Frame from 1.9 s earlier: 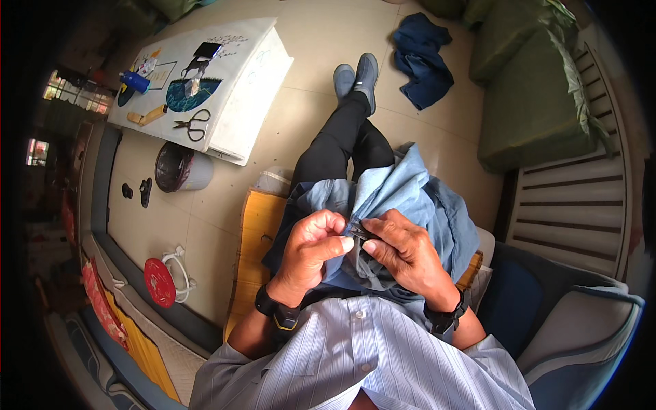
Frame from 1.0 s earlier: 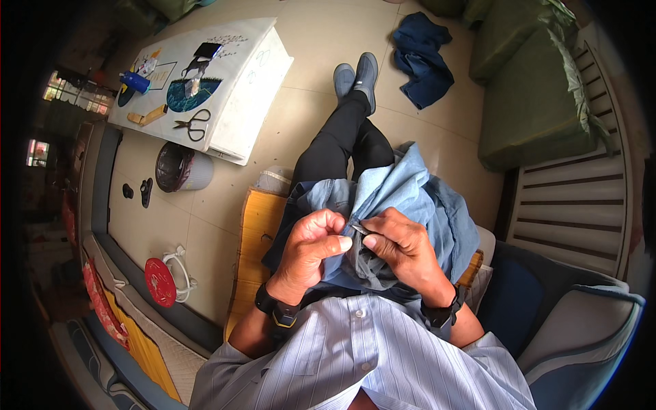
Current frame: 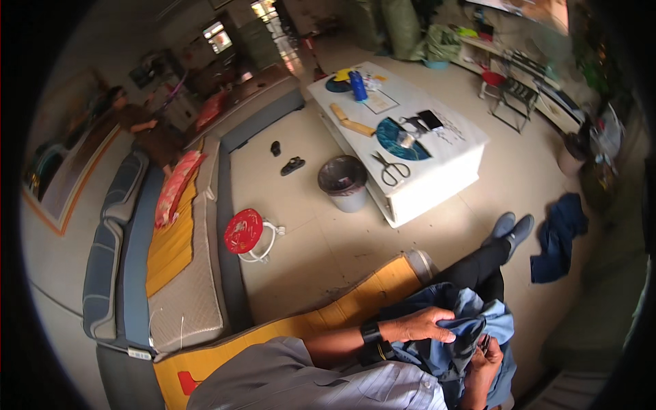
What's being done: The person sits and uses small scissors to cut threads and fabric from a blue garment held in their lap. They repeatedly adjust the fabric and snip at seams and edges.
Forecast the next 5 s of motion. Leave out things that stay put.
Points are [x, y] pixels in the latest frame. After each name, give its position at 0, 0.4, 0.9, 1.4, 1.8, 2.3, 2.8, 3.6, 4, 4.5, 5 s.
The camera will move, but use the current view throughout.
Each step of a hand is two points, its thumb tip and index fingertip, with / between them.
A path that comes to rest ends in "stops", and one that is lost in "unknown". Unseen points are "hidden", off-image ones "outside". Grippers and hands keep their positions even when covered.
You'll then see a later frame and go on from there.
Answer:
blue garment with gray pocket lining: [461, 326] [460, 329] [475, 331] [474, 337] [475, 339] [482, 347] [482, 349] [482, 337] [473, 335] [473, 335] [476, 341]
small black thread snips: [485, 344] [485, 350] [469, 351] [479, 352] [472, 360] [441, 371] [435, 365] [453, 358] [471, 355] [473, 354] [454, 366]
left hand: [453, 336]/[454, 329] [447, 319]/[446, 323] [437, 296]/[438, 290] [436, 315]/[434, 316] [433, 329]/[431, 325] [449, 340]/[448, 336] [452, 340]/[451, 338] [443, 313]/[449, 303] [449, 307]/[452, 300] [434, 318]/[428, 317] [441, 337]/[444, 329]
right hand: [473, 345]/[476, 343] [473, 351]/[476, 349] [454, 352]/[457, 346] [465, 348]/[468, 347] [455, 360]/[460, 359] [430, 369]/[431, 367] [425, 363]/[425, 359] [448, 358]/[451, 352] [458, 352]/[460, 352] [459, 352]/[462, 352] [446, 361]/[448, 360]

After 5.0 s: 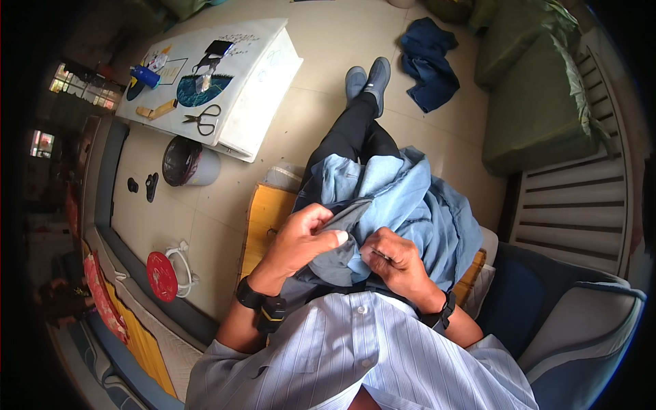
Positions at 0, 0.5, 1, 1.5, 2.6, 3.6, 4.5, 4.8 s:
blue garment with gray pocket lining: [381, 213] [368, 229] [374, 225] [378, 221] [392, 212] [395, 212] stops
small black thread snips: [380, 255] [385, 200] [407, 181] [406, 178] [392, 241] [398, 237] [400, 239] [423, 230]
left hand: [337, 237]/[336, 225] [332, 235]/[329, 215] [353, 251]/[353, 226] [355, 228]/[360, 205] [372, 224]/[376, 208] [384, 224]/[385, 211] [383, 226]/[384, 211] [376, 223]/[380, 208]
right hand: [365, 256]/[367, 254] [368, 214]/[373, 209] [388, 191]/[392, 189] [388, 186]/[392, 184] [394, 251]/[385, 241] [396, 250]/[402, 233] [397, 249]/[401, 236] [420, 233]/[418, 226]

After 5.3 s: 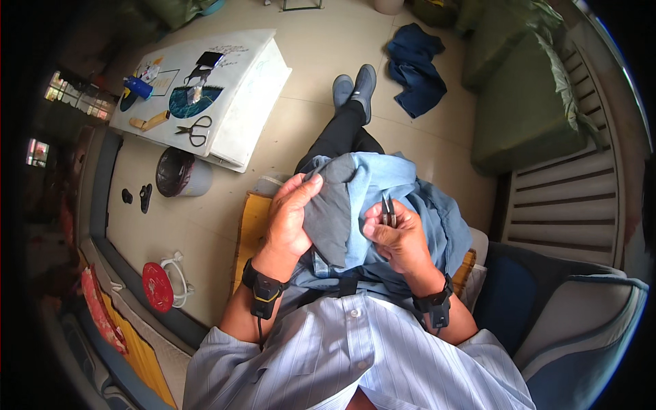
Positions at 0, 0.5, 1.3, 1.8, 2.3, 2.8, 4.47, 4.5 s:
small black thread snips: [388, 212] [382, 207] [394, 200] [416, 202] [431, 200] [425, 208] hidden hidden
left hand: [316, 181]/[325, 178] [313, 208]/[315, 189] [314, 206]/[303, 216] [339, 227]/[339, 213] [319, 213]/[316, 207] [332, 229]/[336, 218] [356, 220]/[361, 208] [357, 220]/[362, 209]
right hand: [369, 230]/[372, 216] [362, 227]/[363, 211] [374, 216]/[378, 208] [398, 214]/[402, 205] [418, 210]/[420, 200] [401, 218]/[409, 202] [395, 222]/[400, 203] [386, 220]/[389, 201]

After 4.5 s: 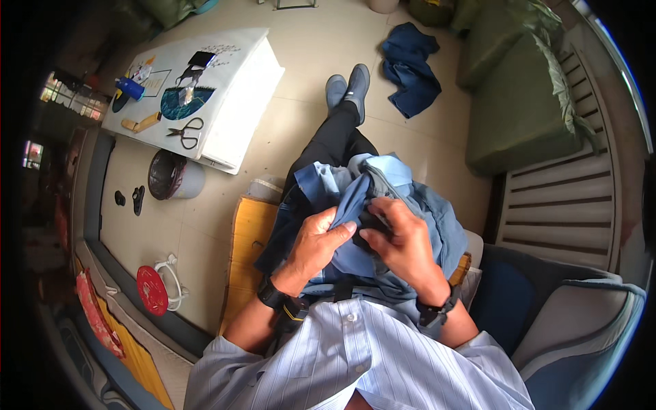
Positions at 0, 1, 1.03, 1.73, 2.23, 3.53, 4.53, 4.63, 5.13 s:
blue garment with gray pocket lining: [363, 220] [356, 229] [356, 229] [356, 228] [365, 227] [360, 229] [359, 246] [356, 238] [345, 230]
small black thread snips: hidden [394, 207] [394, 208] [386, 213] [405, 220] [393, 227] [395, 154] [396, 141] [341, 119]
left hand: [351, 227]/[357, 214] [332, 221]/[338, 210] [334, 222]/[339, 212] [338, 254]/[327, 250] [349, 224]/[349, 222] [298, 239]/[287, 231] [336, 218]/[339, 209] [310, 214]/[319, 199] [270, 212]/[278, 199]
right hand: [381, 226]/[384, 207] [372, 227]/[378, 217] [371, 229]/[377, 218] [363, 227]/[373, 220] [382, 234]/[393, 227] [377, 243]/[381, 228] [360, 183]/[375, 168] [359, 171]/[373, 157] [324, 139]/[322, 137]

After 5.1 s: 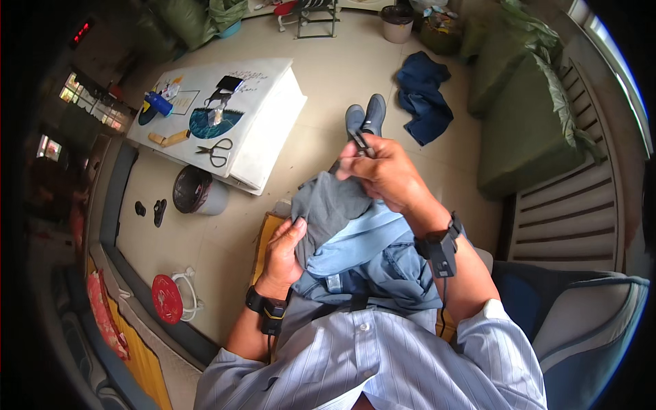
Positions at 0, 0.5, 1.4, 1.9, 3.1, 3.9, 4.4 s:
blue garment with gray pocket lining: [364, 241] [358, 241] [364, 246] [370, 239] [379, 241] [377, 249] [385, 248]
small black thread snips: [362, 146] [375, 202] [400, 221] [403, 232] [422, 222] [450, 239] [443, 233]
left hand: [297, 225]/[305, 214] [296, 249]/[307, 233] [350, 229]/[333, 194] [342, 228]/[339, 229] [333, 254]/[330, 247] [335, 239]/[335, 231] [353, 229]/[359, 223]
right hand: [347, 162]/[346, 160] [354, 214]/[365, 209] [376, 237]/[386, 225] [382, 248]/[388, 232] [404, 235]/[413, 215] [433, 251]/[435, 235] [430, 239]/[432, 231]

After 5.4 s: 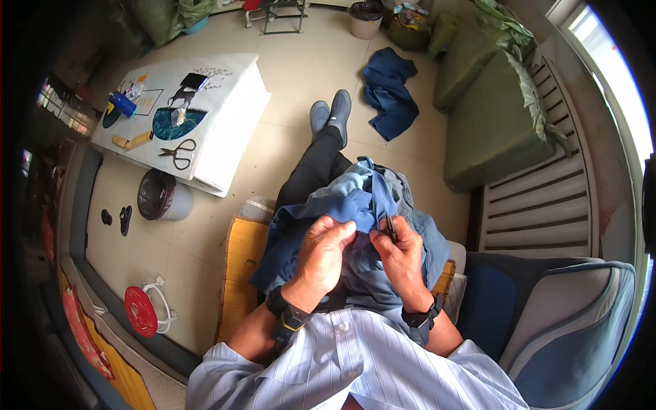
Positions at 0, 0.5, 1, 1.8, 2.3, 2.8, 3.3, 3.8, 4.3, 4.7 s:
blue garment with gray pocket lining: [362, 231] [349, 231] [353, 233] [355, 237] [352, 236] [344, 233] [348, 232] [345, 236] [347, 243] [338, 228]
small black thread snips: [391, 229] [414, 224] [419, 207] [391, 202] [380, 208] [377, 213] [373, 208] [398, 207] [399, 240] [418, 211]
left hand: [346, 224]/[339, 223] [265, 178]/[277, 168] [305, 231]/[309, 212] [281, 237]/[291, 216] [284, 259]/[287, 218] [269, 233]/[281, 214] [283, 245]/[292, 225] [284, 251]/[288, 229] [288, 229]/[294, 212] [282, 193]/[294, 177]
right hand: [373, 233]/[381, 235] [397, 232]/[405, 230] [395, 217]/[397, 204] [381, 210]/[378, 200] [370, 223]/[372, 218] [359, 228]/[362, 215] [354, 218]/[360, 218] [389, 225]/[390, 214] [395, 261]/[396, 249] [403, 220]/[403, 217]

